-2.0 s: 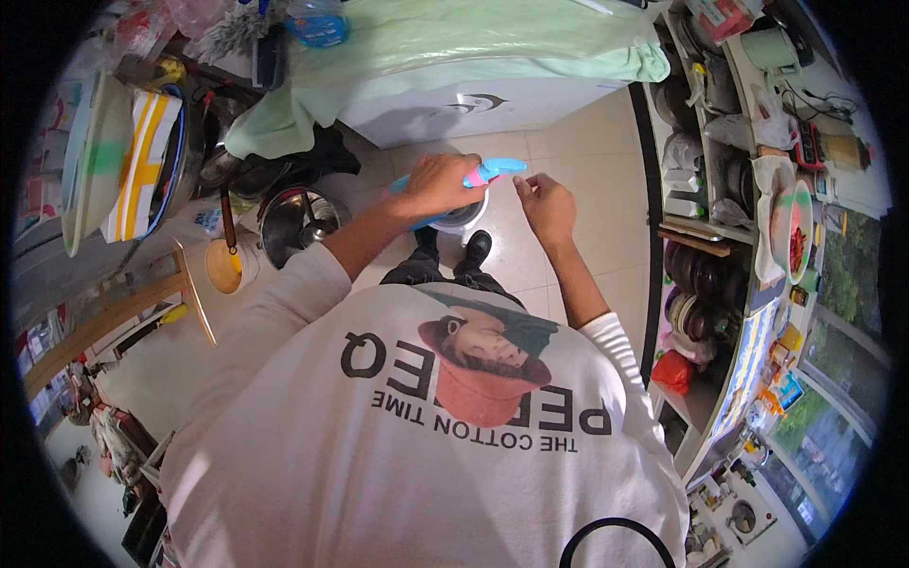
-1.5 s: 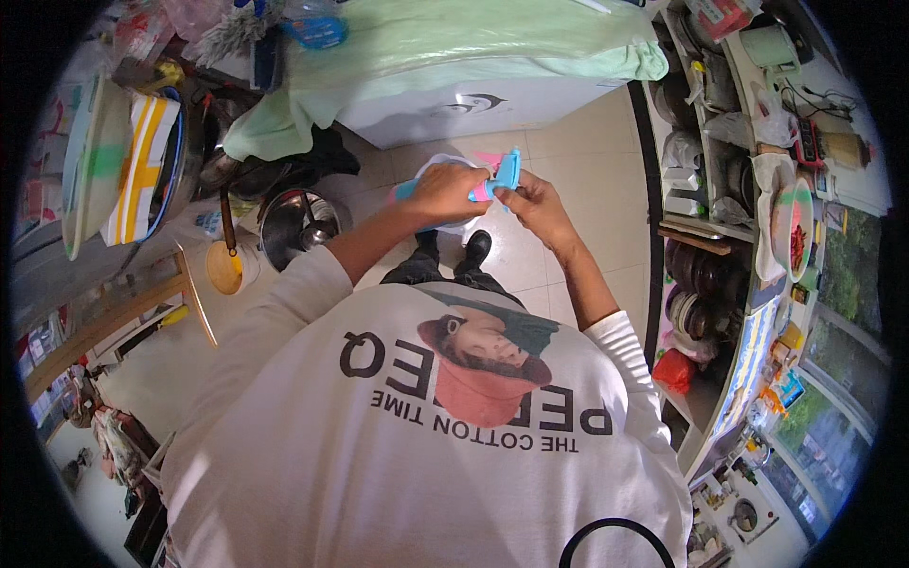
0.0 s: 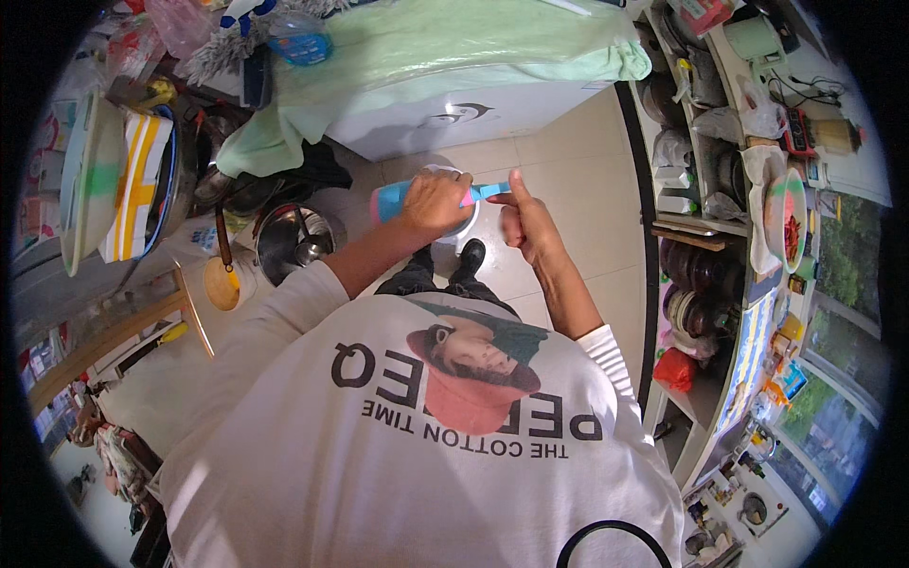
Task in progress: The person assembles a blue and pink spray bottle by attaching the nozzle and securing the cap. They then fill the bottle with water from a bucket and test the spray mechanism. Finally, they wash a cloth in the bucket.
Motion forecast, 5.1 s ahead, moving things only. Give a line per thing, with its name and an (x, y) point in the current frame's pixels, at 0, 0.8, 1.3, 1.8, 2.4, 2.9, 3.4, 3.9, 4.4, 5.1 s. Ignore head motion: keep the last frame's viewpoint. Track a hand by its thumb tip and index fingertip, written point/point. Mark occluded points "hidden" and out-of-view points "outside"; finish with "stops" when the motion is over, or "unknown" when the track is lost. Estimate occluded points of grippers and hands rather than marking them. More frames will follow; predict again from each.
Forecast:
blue spray bottle body: (395, 202) (413, 238) (396, 202) (407, 234) (398, 209) (413, 243) (414, 234) (394, 194) (390, 196) (414, 232)
blue and pink trigger spray head: (490, 190) (482, 206) (482, 204) (484, 212) (492, 183) (481, 214) (487, 208) (483, 199) (484, 183) (482, 203)
left hand: (468, 199)/(461, 184) (466, 236)/(467, 215) (475, 209)/(465, 192) (462, 237)/(460, 218) (474, 221)/(470, 198) (470, 232)/(473, 216) (465, 230)/(468, 209) (465, 220)/(462, 200) (464, 206)/(464, 186) (467, 238)/(476, 219)
right hand: (508, 175)/(495, 208) (483, 226)/(480, 208) (494, 184)/(485, 214) (498, 222)/(501, 211) (485, 196)/(485, 204) (495, 213)/(497, 200) (486, 224)/(491, 220) (490, 213)/(489, 194) (497, 187)/(501, 194) (484, 225)/(484, 205)

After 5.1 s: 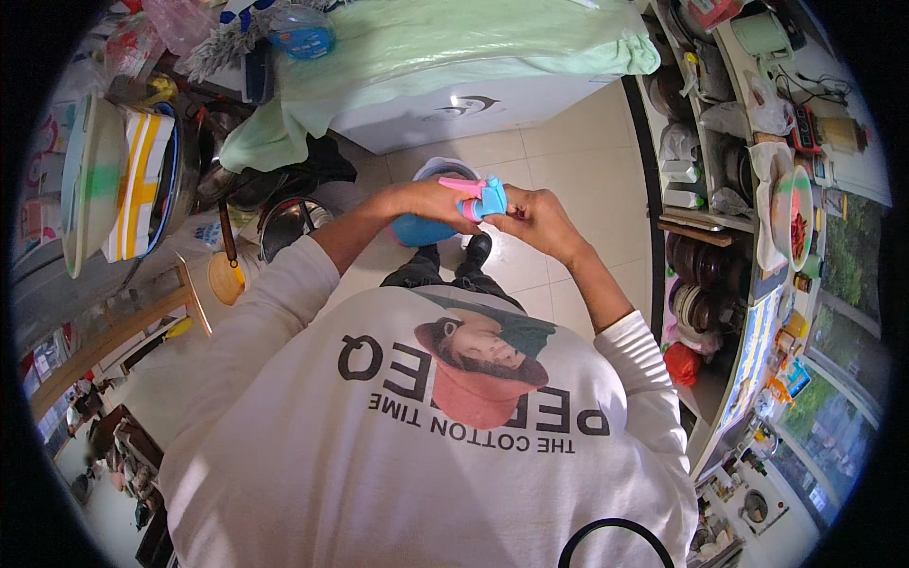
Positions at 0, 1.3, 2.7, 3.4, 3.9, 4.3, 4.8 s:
blue spray bottle body: (420, 227) (400, 184) (420, 236) (398, 204) stops
blue and pink trigger spray head: (489, 197) (498, 177) (491, 194) (483, 189) (493, 205) (495, 218) (503, 223)
left hand: (474, 233)/(483, 213) (481, 190)/(476, 169) (473, 236)/(482, 220) (470, 210)/(467, 187) (477, 229)/(483, 198) (461, 237)/(487, 211) (467, 239)/(484, 218)
right hand: (491, 220)/(491, 200) (492, 192)/(494, 192) (489, 218)/(488, 216) (514, 196)/(506, 183) (524, 197)/(522, 177) (527, 211)/(507, 183) (532, 213)/(518, 187)

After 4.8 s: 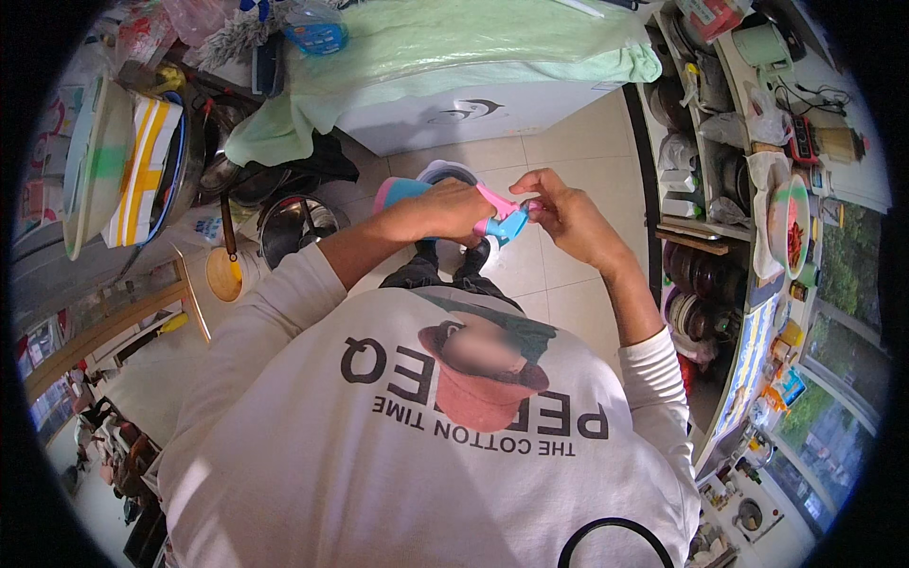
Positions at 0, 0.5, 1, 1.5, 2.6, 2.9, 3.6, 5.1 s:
blue spray bottle body: (403, 195) (407, 195) (411, 194) (410, 194) (409, 202) (407, 198) (410, 199) (431, 229)
blue and pink trigger spray head: (506, 223) (509, 226) (511, 233) (513, 223) (503, 222) (502, 222) (503, 208) (499, 206)
small pink nozzle cap: (533, 207) (536, 206) (531, 219) (533, 204) (523, 204) (515, 202) (516, 184) (495, 175)
left hand: (470, 238)/(488, 217) (472, 243)/(486, 222) (469, 250)/(481, 229) (479, 243)/(495, 221) (472, 241)/(487, 221) (471, 241)/(487, 219) (475, 231)/(486, 210) (486, 228)/(485, 210)
right hand: (536, 212)/(523, 186) (538, 216)/(536, 204) (540, 222)/(536, 212) (533, 212)/(537, 197) (528, 203)/(523, 195) (522, 201)/(523, 196) (508, 193)/(516, 190) (497, 173)/(507, 169)

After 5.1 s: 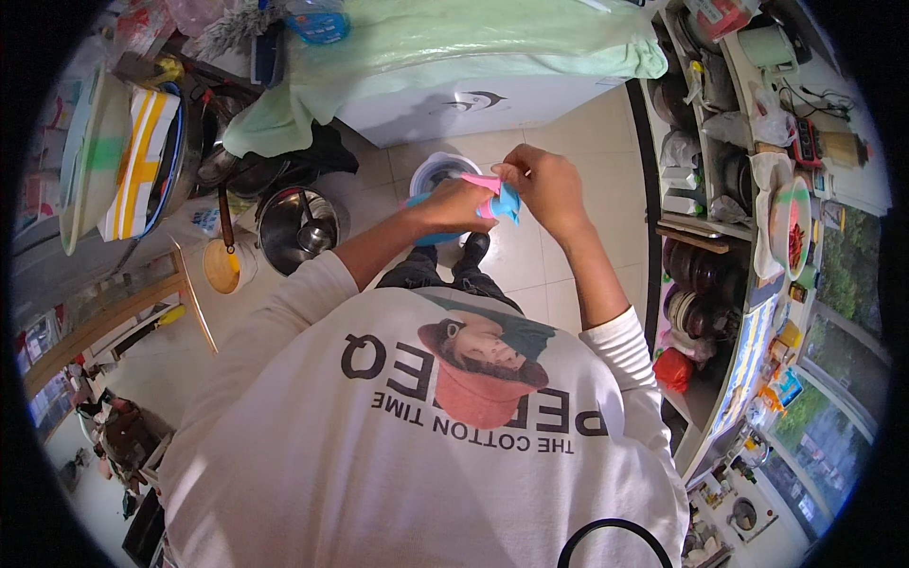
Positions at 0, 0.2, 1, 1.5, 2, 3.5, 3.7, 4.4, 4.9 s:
blue spray bottle body: (432, 223) (454, 222) (509, 220) (508, 220) (508, 221) (494, 243) (471, 239) (448, 240) (463, 236)
blue and pink trigger spray head: (501, 200) (476, 151) (482, 155) (482, 156) (474, 154) (461, 204) (440, 198) (414, 196) (421, 187)
small pink nozzle cap: (498, 169) (456, 131) (452, 144) (450, 148) (438, 151) (430, 214) (415, 210) (393, 211) (399, 198)
left hand: (488, 223)/(488, 204) (492, 189)/(485, 176) (475, 181)/(477, 166) (509, 179)/(515, 174) (501, 176)/(505, 163) (485, 219)/(482, 201) (465, 208)/(462, 195) (439, 204)/(434, 195) (446, 195)/(443, 183)
right hand: (501, 168)/(511, 164) (520, 184)/(527, 162) (500, 244)/(518, 195) (499, 246)/(517, 196) (558, 206)/(521, 198) (517, 225)/(482, 232) (506, 232)/(480, 229) (478, 235)/(461, 230) (493, 231)/(474, 224)

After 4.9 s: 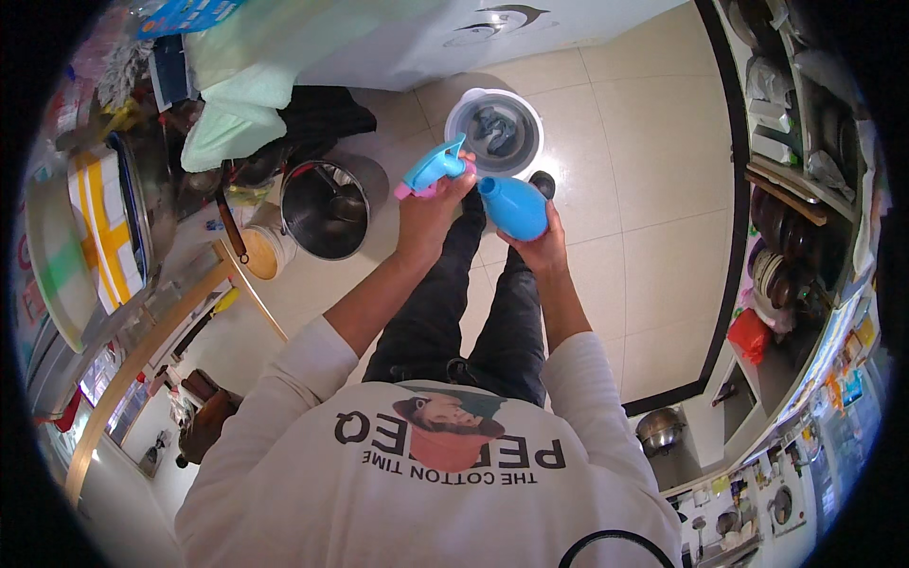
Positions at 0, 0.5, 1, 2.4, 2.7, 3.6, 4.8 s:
blue spray bottle body: (514, 207) (529, 207) (536, 199) (536, 196) (536, 196) (537, 194) (527, 202)
blue and pink trigger spray head: (433, 168) (417, 151) (416, 153) (402, 153) (402, 154) (403, 151) (447, 174)
small pink nozzle cap: (402, 190) (380, 182) (381, 185) (368, 186) (369, 186) (371, 184) (392, 209)
left hand: (473, 175)/(466, 155) (460, 159)/(451, 133) (459, 161)/(450, 136) (445, 157)/(434, 133) (446, 156)/(435, 132) (447, 153)/(434, 126) (494, 201)/(489, 153)
right hand: (554, 199)/(528, 187) (566, 202)/(538, 196) (571, 197)/(547, 193) (568, 192)/(556, 195) (567, 192)/(557, 195) (569, 189)/(556, 192) (573, 179)/(525, 175)

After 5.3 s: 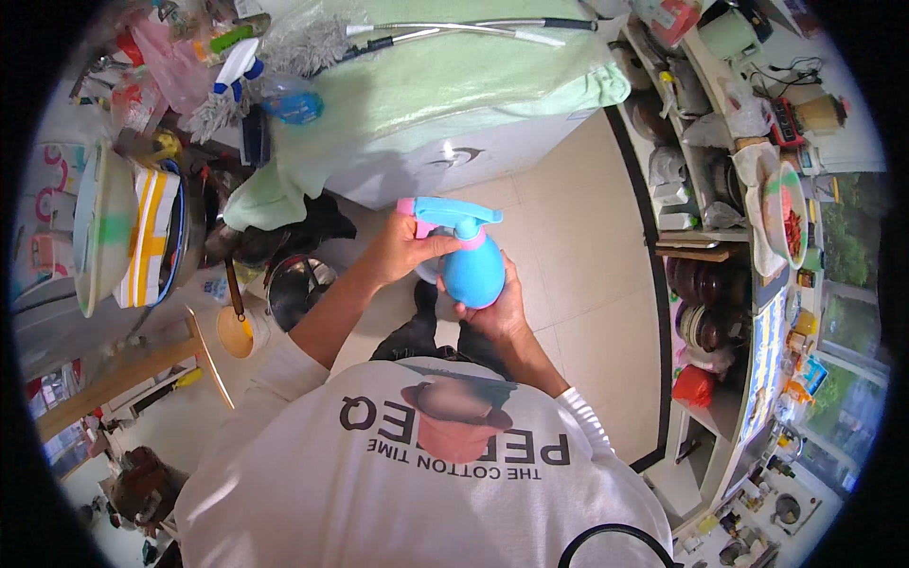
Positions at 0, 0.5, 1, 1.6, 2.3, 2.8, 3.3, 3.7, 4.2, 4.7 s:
blue spray bottle body: (473, 271) (483, 269) (478, 268) (483, 259) (476, 259) (480, 255) (486, 251) (485, 255) (474, 258) (478, 262)
blue and pink trigger spray head: (452, 214) (476, 203) (468, 193) (474, 185) (480, 177) (492, 171) (506, 156) (504, 169) (505, 196) (497, 203)
small pink nozzle cap: (406, 206) (420, 179) (406, 175) (410, 165) (424, 145) (437, 128) (492, 96) (553, 125) (535, 225) (484, 228)
left hand: (464, 251)/(472, 219) (477, 258)/(488, 216) (478, 256)/(489, 205) (485, 246)/(496, 197) (472, 226)/(487, 189) (448, 206)/(468, 127) (490, 260)/(456, 195) (488, 232)/(481, 190) (480, 234)/(480, 193) (475, 242)/(481, 193)
right hand: (504, 249)/(463, 249) (516, 240)/(467, 239) (512, 236)/(453, 243) (517, 230)/(452, 238) (513, 231)/(447, 238) (518, 229)/(452, 233) (521, 226)/(462, 226) (522, 228)/(463, 227) (513, 226)/(458, 230) (512, 225)/(461, 226)

